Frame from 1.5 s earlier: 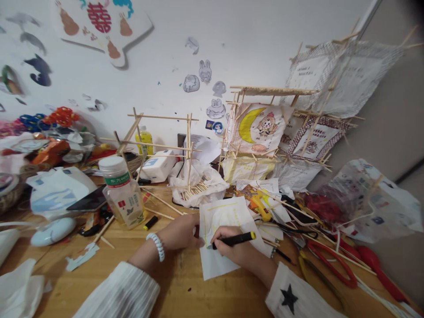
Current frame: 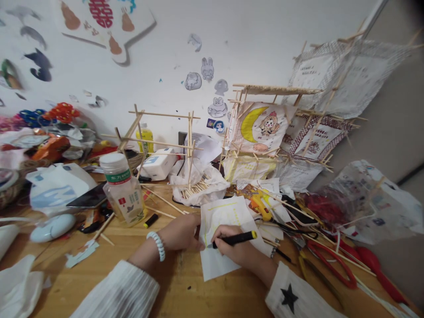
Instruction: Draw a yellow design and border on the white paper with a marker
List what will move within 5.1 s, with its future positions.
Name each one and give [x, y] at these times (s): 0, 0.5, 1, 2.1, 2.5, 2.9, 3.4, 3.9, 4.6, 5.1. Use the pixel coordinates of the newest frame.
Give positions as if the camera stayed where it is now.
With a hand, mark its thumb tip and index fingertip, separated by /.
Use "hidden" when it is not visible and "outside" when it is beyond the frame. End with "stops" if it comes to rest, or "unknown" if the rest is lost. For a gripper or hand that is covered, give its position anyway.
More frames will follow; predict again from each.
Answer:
white paper with yellow drawing: [229, 233] [229, 234] [228, 233] [228, 233] [228, 233] [228, 233] [228, 234] [197, 176] [204, 199] [212, 211]
black marker with yellow end: [234, 239] [235, 239] [235, 239] [235, 239] [235, 239] [235, 239] [235, 239] [272, 216] [245, 219] [263, 211]
left hand: [199, 247]/[203, 238] [199, 248]/[202, 238] [200, 248]/[202, 238] [200, 247]/[204, 237] [200, 248]/[204, 237] [200, 248]/[204, 237] [201, 245]/[205, 236] [197, 196]/[194, 197] [209, 221]/[209, 198] [190, 213]/[190, 187]
right hand: [217, 241]/[215, 248] [216, 243]/[215, 250] [217, 245]/[215, 251] [218, 246]/[215, 253] [219, 248]/[214, 255] [219, 248]/[214, 253] [219, 246]/[216, 251] [259, 194]/[259, 191] [236, 210]/[230, 200] [246, 212]/[246, 191]

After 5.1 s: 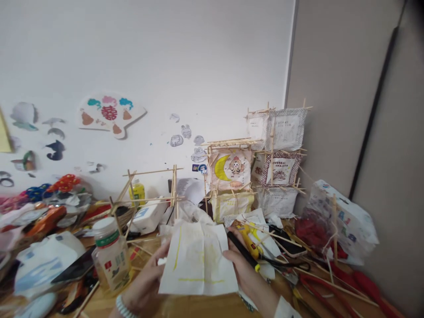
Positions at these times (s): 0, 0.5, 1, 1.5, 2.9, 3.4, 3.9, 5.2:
white paper with yellow drawing: [197, 259] outside outside outside outside outside outside outside
black marker with yellow end: [242, 250] [222, 280] [236, 267] [240, 278] [239, 280] stops
left hand: [174, 265]/[178, 236] [174, 252]/[178, 239] [201, 308]/[200, 301] outside/[200, 302] [214, 303]/[200, 301] [214, 303]/[200, 301] [214, 303]/[200, 301] [212, 308]/[205, 309]
right hand: [226, 254]/[226, 230] [209, 291]/[207, 262] [220, 257]/[216, 250] [224, 289]/[231, 293] stops

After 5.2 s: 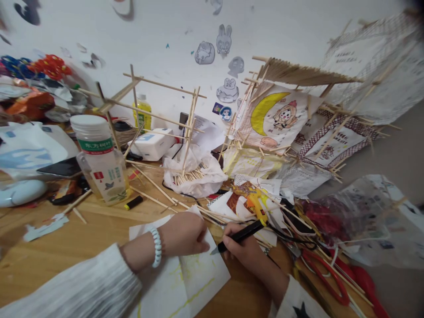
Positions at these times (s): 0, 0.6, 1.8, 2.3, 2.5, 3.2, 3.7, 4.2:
black marker with yellow end: [240, 236] [240, 236] [239, 236] [238, 236] [238, 236] [238, 236] [243, 230] [258, 222]
left hand: [206, 247]/[198, 245] [206, 246]/[197, 245] [199, 259]/[196, 255] [202, 262]/[196, 253] [202, 262]/[196, 253] [202, 262]/[197, 253] [202, 246]/[197, 247] [202, 254]/[194, 246]
right hand: [223, 238]/[226, 244] [223, 239]/[227, 245] [220, 236]/[225, 244] [219, 239]/[224, 245] [219, 239]/[224, 245] [218, 239]/[224, 245] [225, 229]/[227, 238] [242, 213]/[236, 216]

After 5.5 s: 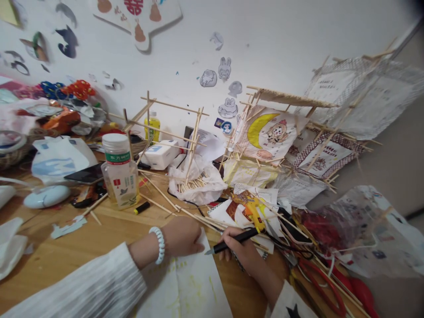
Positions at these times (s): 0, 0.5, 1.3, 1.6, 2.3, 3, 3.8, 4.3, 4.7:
right hand: [223, 237]/[222, 247] [221, 239]/[222, 249] [221, 240]/[222, 250] [222, 240]/[222, 250] [223, 241]/[223, 251] [222, 242]/[221, 251] [223, 242]/[222, 252] [222, 243]/[223, 254] [222, 244]/[222, 255]

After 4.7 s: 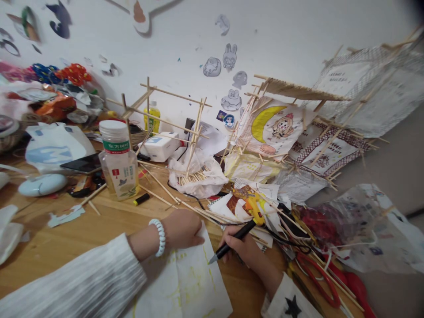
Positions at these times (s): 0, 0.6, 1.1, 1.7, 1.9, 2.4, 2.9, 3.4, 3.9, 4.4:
left hand: [202, 239]/[191, 239] [202, 239]/[190, 240] [202, 237]/[191, 238] [193, 229]/[198, 228] [192, 230]/[201, 224] [193, 230]/[199, 228] [193, 230]/[199, 229] stops
right hand: [222, 237]/[222, 248] [223, 238]/[223, 250] [223, 238]/[224, 250] [222, 232]/[217, 232] [222, 234]/[216, 233] [221, 233]/[215, 233] [221, 233]/[216, 235] [220, 233]/[216, 235] [221, 232]/[217, 236] [221, 232]/[219, 238]

